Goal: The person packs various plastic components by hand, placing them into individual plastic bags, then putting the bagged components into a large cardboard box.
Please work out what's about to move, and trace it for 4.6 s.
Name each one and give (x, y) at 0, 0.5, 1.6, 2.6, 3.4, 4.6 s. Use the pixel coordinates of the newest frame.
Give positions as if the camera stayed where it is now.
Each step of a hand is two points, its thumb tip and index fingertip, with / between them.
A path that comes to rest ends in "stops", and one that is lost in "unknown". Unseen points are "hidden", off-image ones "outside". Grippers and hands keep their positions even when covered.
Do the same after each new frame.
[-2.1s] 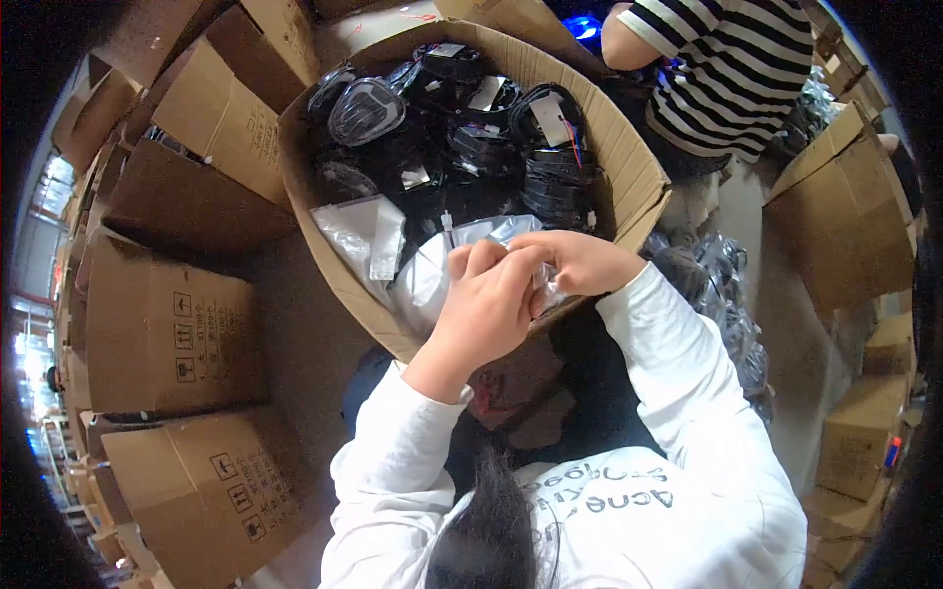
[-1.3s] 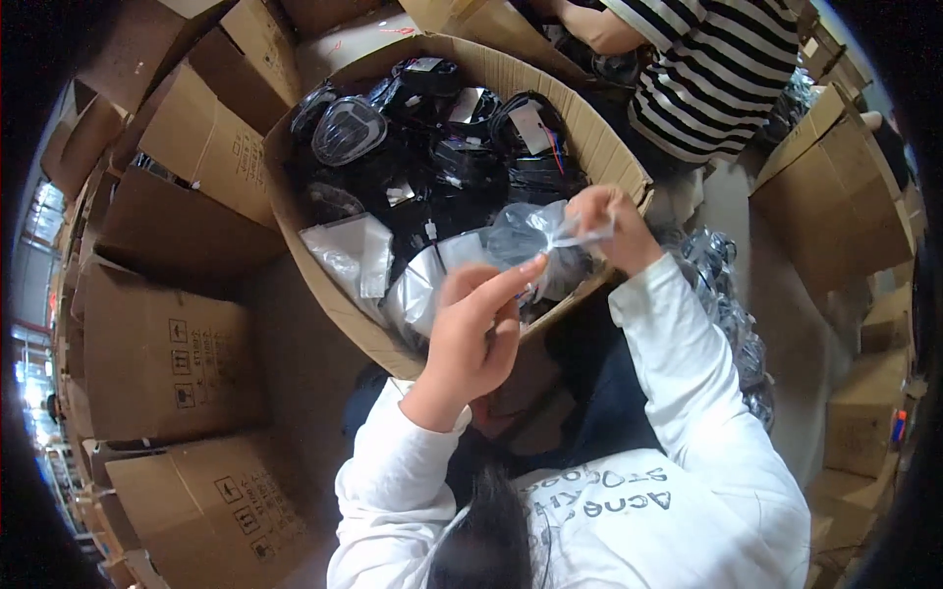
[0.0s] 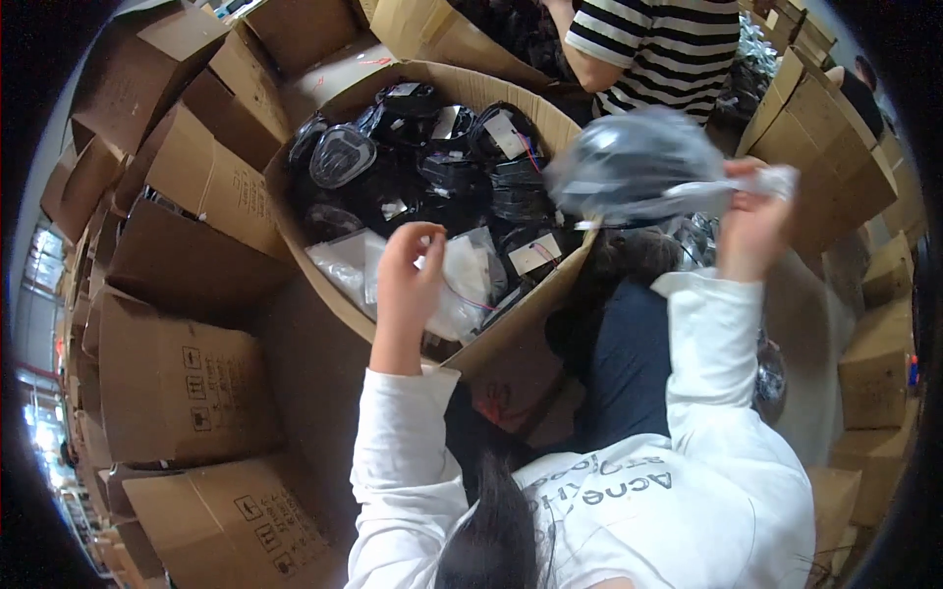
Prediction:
knotted clear bag with black component: (637, 166) (694, 309) (690, 322) stops
large open cardboard box of components: (427, 214) (427, 214) (427, 214) (427, 214) (427, 214) (446, 223)
left hand: (438, 244)/(437, 239) (475, 262)/(470, 256) (554, 320)/(527, 308) (616, 308)/(584, 294) (608, 312)/(583, 310) (346, 469)/(361, 461)
right hand: (778, 174)/(741, 165) (710, 295)/(710, 294) (563, 339)/(563, 337) (642, 309)/(639, 301) (640, 304)/(634, 293) (486, 356)/(483, 340)

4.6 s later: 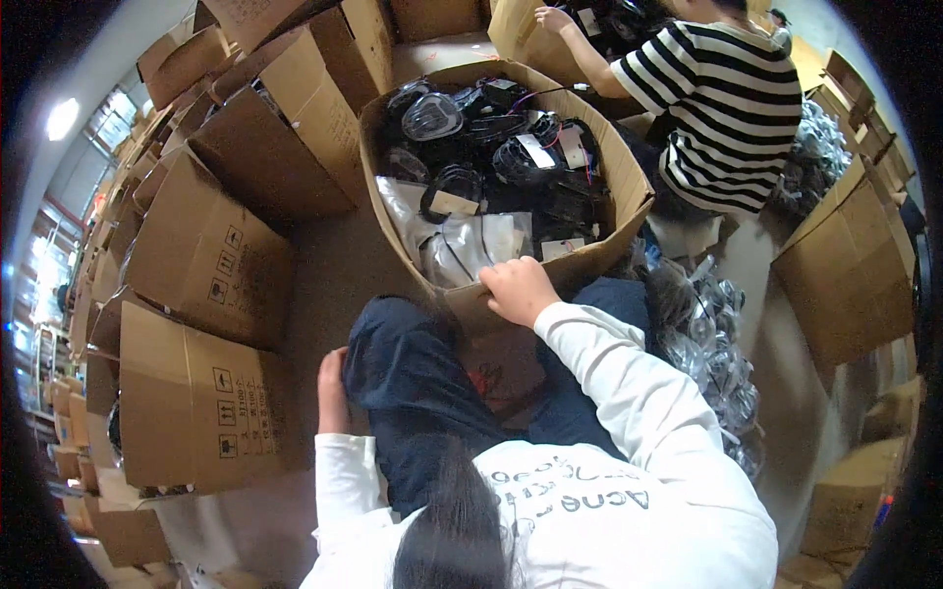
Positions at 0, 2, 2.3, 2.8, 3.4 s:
large open cardboard box of components: (501, 191) (536, 192) (535, 194) (530, 193) (507, 192)
crumpled clear bag with black component: hidden (631, 313) (631, 313) (657, 367) (687, 320)
left hand: (336, 352)/(351, 353) (483, 293)/(480, 279) (483, 294)/(481, 280) (482, 296)/(479, 282) (478, 301)/(461, 298)
right hand: (492, 300)/(495, 285) (571, 314)/(564, 308) (586, 321)/(579, 314) (703, 345)/(711, 343) (703, 323)/(710, 312)

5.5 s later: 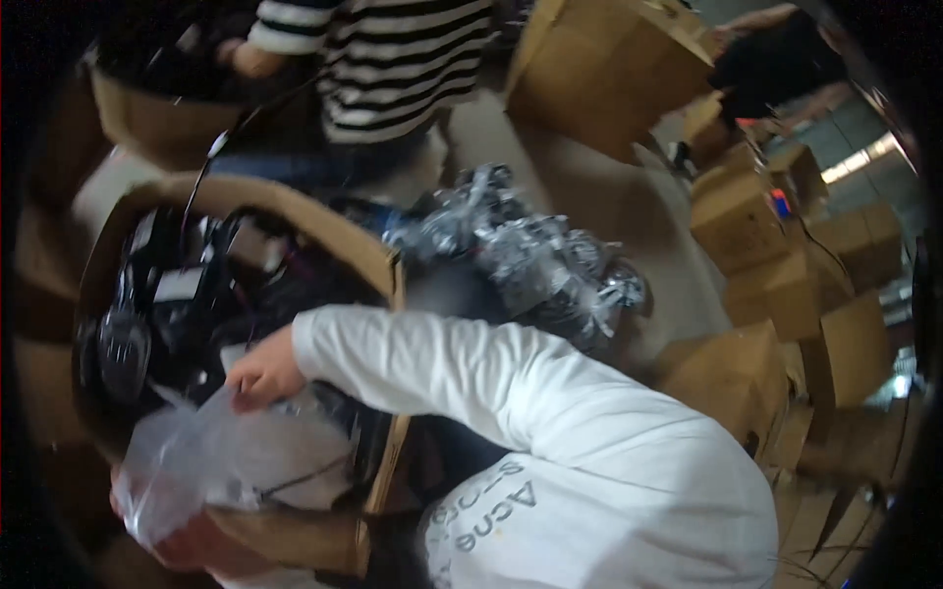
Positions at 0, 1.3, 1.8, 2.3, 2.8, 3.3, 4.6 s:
clear plastic bag: (184, 456) (229, 421) (227, 403) (257, 355) (233, 299) (322, 432) (397, 357)
black oval component with wires: hidden hidden hidden hidden (231, 434) (235, 436) (267, 368)
left hand: (138, 508)/(119, 468) (158, 482)/(151, 469) (219, 478)/(213, 464) (198, 422)/(187, 407) (234, 459)/(207, 449) (236, 452)/(202, 446) (272, 376)/(228, 359)
right hand: (237, 420)/(236, 404) (236, 364)/(253, 368) (216, 382)/(221, 373) (250, 306)/(254, 292) (285, 286)/(293, 266) (306, 378)/(308, 345) (437, 217)/(452, 153)

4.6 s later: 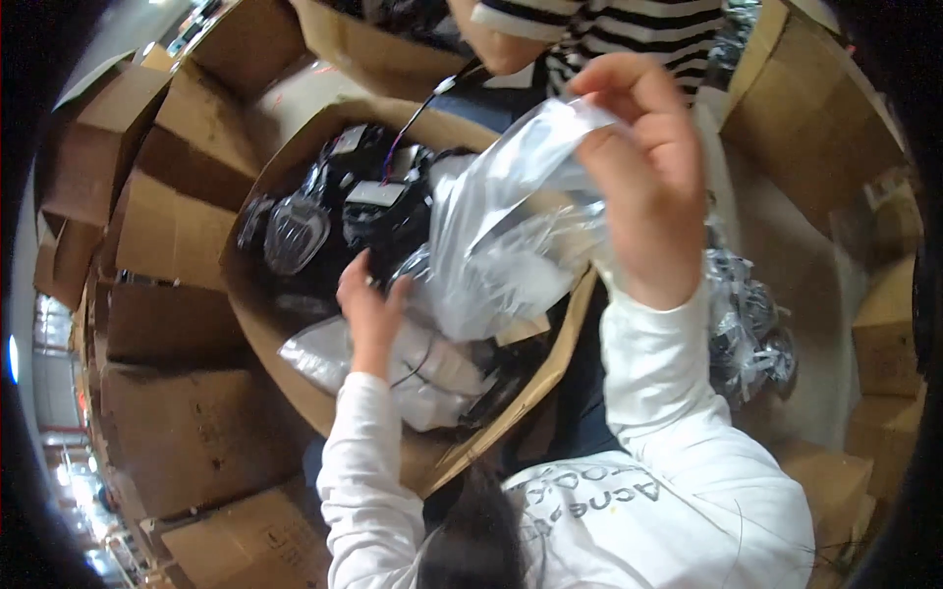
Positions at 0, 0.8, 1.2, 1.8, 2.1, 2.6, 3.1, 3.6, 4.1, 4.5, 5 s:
clear plastic bag: (508, 228) (465, 277) (440, 288) (366, 315) (358, 292) (352, 314) (364, 313) (422, 290) (465, 291) (475, 309) (399, 318)
black oval component with wires: (401, 272) (430, 308) (356, 455) (385, 343) (360, 303) (355, 311) (359, 329) (421, 309) (461, 303) (475, 319) (401, 321)
left hand: (402, 279)/(367, 253) (441, 350)/(413, 291) (315, 479)/(404, 415) (301, 320)/(357, 278) (300, 316)/(351, 290) (292, 320)/(324, 298) (316, 337)/(274, 320) (373, 368)/(361, 346) (425, 390)/(417, 371) (461, 406)/(449, 393) (349, 403)/(354, 385)
right hand: (564, 126)/(581, 82) (455, 181)/(451, 154) (421, 214)/(428, 196) (416, 281)/(387, 253) (419, 374)/(386, 370) (406, 464)/(376, 459) (429, 267)/(381, 191) (442, 251)/(396, 185) (476, 149)/(442, 164) (453, 200)/(432, 195) (435, 225)/(414, 200)

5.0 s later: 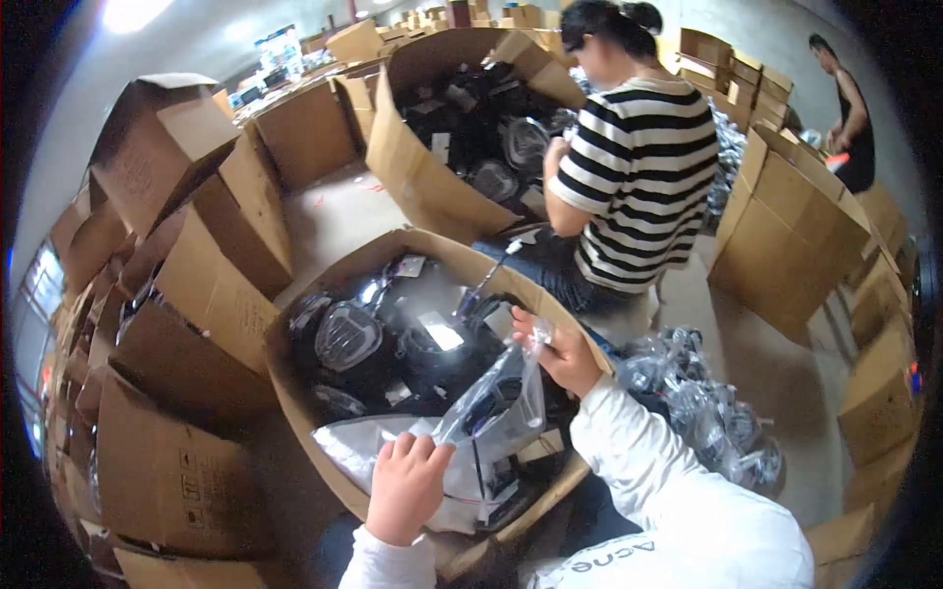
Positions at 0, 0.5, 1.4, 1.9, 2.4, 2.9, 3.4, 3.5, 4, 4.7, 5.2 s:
large open cardboard box of components: (435, 398) (435, 398) (435, 398) (435, 398) (435, 398) (435, 398) (435, 398) (435, 398) (450, 410) stops
clear plastic bag: (497, 405) (472, 418) (459, 459) (503, 428) (485, 439) (498, 432) (622, 305) (612, 339) hidden hidden hidden
black oval component with wires: (498, 408) (468, 422) (489, 430) (500, 434) (498, 433) (495, 432) (620, 302) (610, 336) hidden hidden hidden
clear plastic bag: hidden hidden hidden hidden hidden hidden (432, 473) (432, 473) (439, 474) (375, 396) (380, 414)
left hand: (439, 465)/(449, 450) (453, 482)/(445, 474) (452, 452)/(449, 440) (507, 511)/(492, 509) (466, 441)/(467, 415) (556, 514)/(538, 512) (409, 441)/(391, 427) (417, 450)/(401, 434) (414, 447)/(402, 448) (277, 430)/(290, 406) (317, 418)/(334, 390)
right hand: (530, 346)/(518, 326) (494, 393)/(490, 380) (479, 474)/(462, 456) (492, 372)/(504, 374) (498, 453)/(474, 433) (521, 375)/(506, 369) (675, 305)/(672, 281) (609, 303)/(587, 284) (587, 343)/(586, 332) (594, 323)/(592, 317) (449, 478)/(440, 446)

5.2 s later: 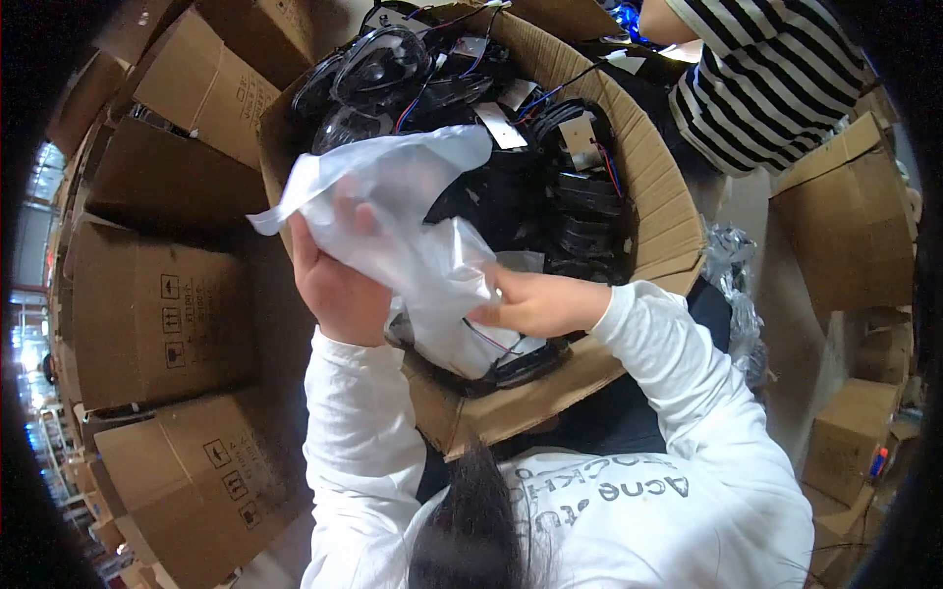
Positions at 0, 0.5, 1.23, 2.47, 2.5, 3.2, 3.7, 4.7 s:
clear plastic bag: (395, 214) (416, 196) (425, 201) (537, 238) (557, 219) (533, 164) (579, 165) (608, 195)
left hand: (298, 216)/(329, 173) (322, 203)/(356, 180) (333, 216)/(370, 191) (441, 247)/(434, 248) (409, 229)/(404, 231) (375, 211)/(382, 216) (366, 197)/(338, 176) (433, 182)/(405, 164)
right hand: (475, 322)/(468, 271) (517, 233)/(493, 258) (535, 219)/(514, 203) (553, 218)/(572, 224) (572, 186)/(585, 197) (657, 145)/(671, 153) (605, 165)/(600, 147) (539, 198)/(568, 137)

